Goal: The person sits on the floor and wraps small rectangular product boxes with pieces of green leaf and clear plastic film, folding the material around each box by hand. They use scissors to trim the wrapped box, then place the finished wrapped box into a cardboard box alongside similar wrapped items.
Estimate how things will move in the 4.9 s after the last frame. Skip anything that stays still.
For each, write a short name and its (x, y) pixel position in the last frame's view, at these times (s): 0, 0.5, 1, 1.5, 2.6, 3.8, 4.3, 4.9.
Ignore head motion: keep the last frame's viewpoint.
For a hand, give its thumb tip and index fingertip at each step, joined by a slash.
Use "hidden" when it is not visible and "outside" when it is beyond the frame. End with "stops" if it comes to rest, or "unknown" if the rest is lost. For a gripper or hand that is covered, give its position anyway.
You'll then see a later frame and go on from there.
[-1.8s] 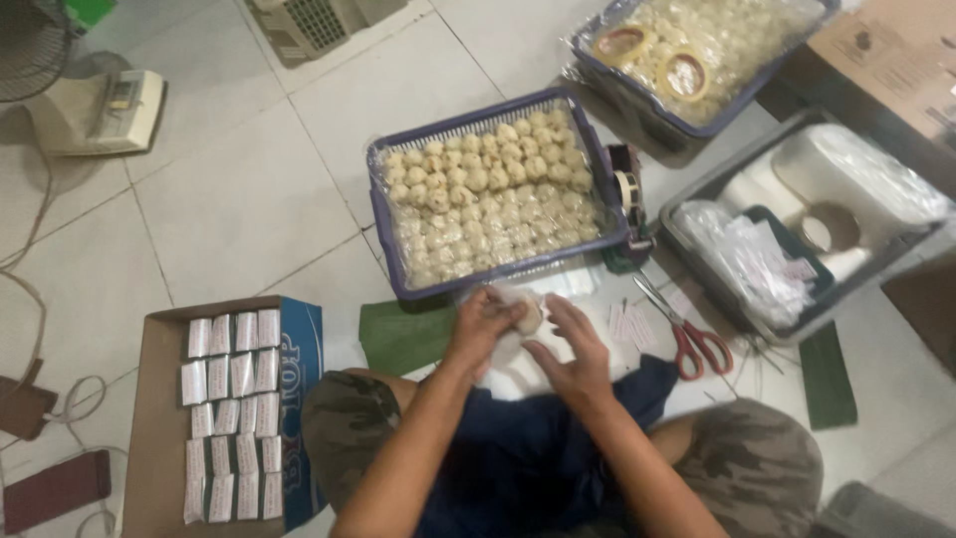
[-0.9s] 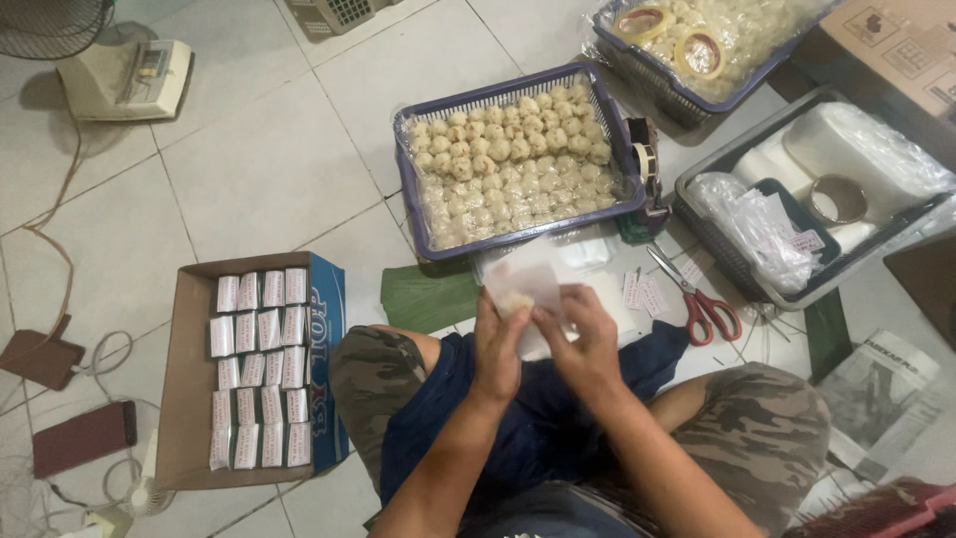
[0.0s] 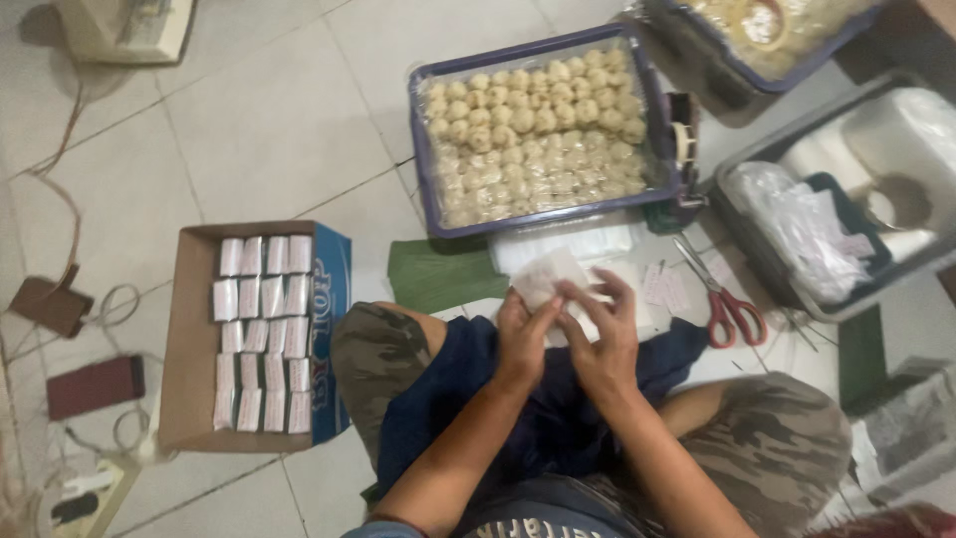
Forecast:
pale round food ball: (544, 294) (563, 307) (578, 318) (579, 314) hidden hidden hidden hidden
translucent white wrapping sheet: (547, 281) (551, 302) (572, 314) (562, 311) hidden hidden hidden hidden
green leaf piece: (444, 273) (444, 273) (444, 273) (476, 311) (562, 298) (555, 320) (568, 318) (577, 300)
clear plastic film sheet: (568, 242) (568, 242) (568, 242) (568, 242) (568, 242) (568, 242) (578, 243) (550, 259)
left hand: (558, 301)/(552, 279) (509, 300)/(503, 285) (412, 265)/(417, 268) (475, 285)/(484, 281) (565, 311)/(553, 272) (551, 310)/(535, 299) (553, 260)/(534, 242) (499, 276)/(487, 268)
right hand: (563, 318)/(575, 280) (577, 305)/(568, 292) (582, 323)/(577, 307) (579, 315)/(577, 293) (575, 309)/(582, 281) (561, 325)/(578, 313) (569, 321)/(584, 304) (589, 306)/(589, 281)

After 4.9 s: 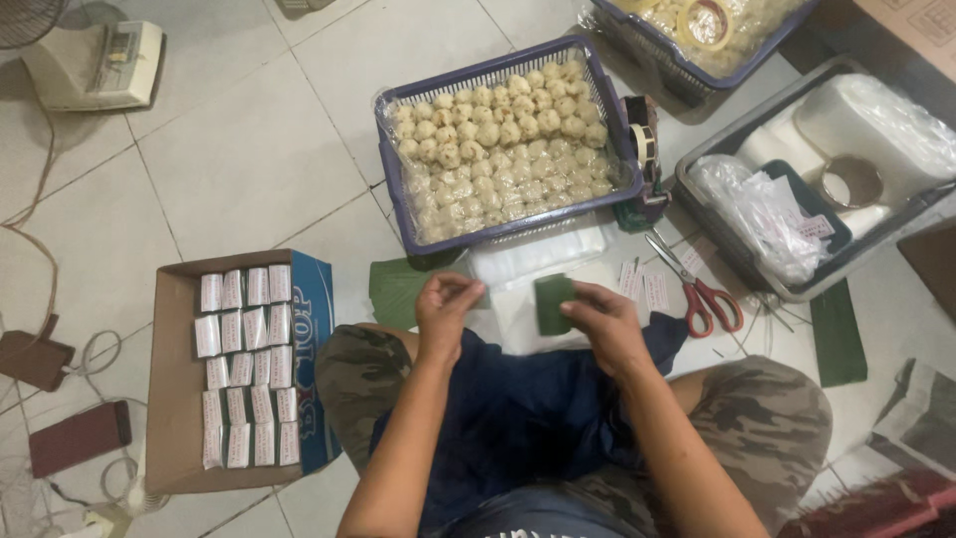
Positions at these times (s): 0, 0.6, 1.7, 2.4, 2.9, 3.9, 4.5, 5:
green leaf piece: (554, 303) (538, 310) (530, 316) (525, 313) (529, 313) (531, 322) (509, 321) (508, 314)
clear plastic film sheet: (520, 266) (511, 304) (523, 317) (519, 315) (528, 313) (538, 318) (503, 328) (497, 326)
white label with red print: hidden hidden (627, 284) (627, 284) (627, 284) (637, 287) (540, 367) (514, 324)
left hand: (478, 288)/(466, 281) (517, 308)/(506, 307) (537, 322)/(539, 284) (539, 322)/(512, 271) (543, 326)/(531, 289) (542, 315)/(533, 287) (514, 319)/(496, 278) (518, 320)/(496, 272)
right hand: (568, 309)/(566, 285) (552, 315)/(563, 302) (547, 329)/(552, 295) (553, 320)/(549, 306) (550, 313)/(546, 306) (650, 300)/(655, 291) (555, 362)/(553, 358) (533, 329)/(535, 314)

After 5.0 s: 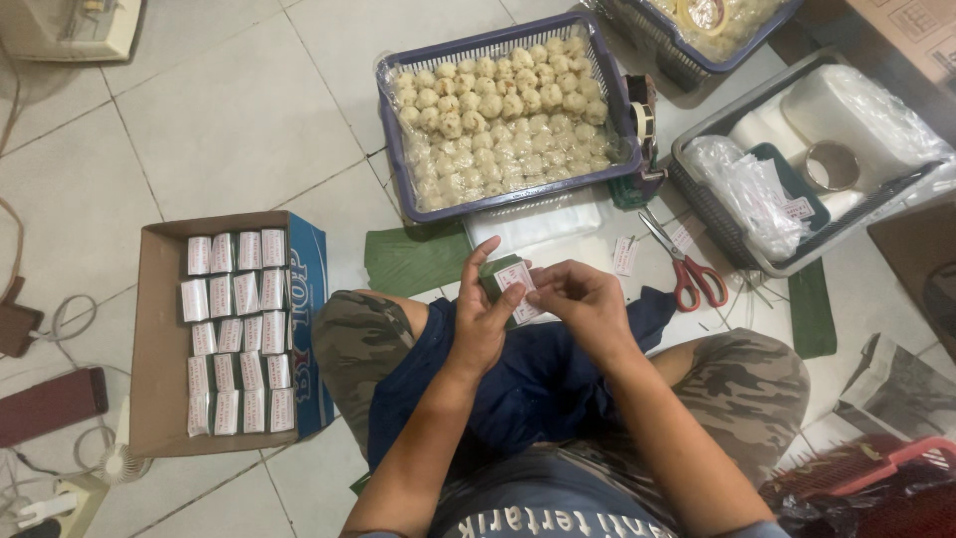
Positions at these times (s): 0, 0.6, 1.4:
green leaf piece: (508, 284) (508, 285) (550, 296)
clear plastic film sheet: (508, 284) (508, 285) (553, 296)
left hand: (520, 287)/(498, 241) (516, 289)/(503, 255) (535, 283)/(536, 279)
right hand: (534, 297)/(535, 284) (517, 325)/(532, 272) (581, 272)/(584, 260)

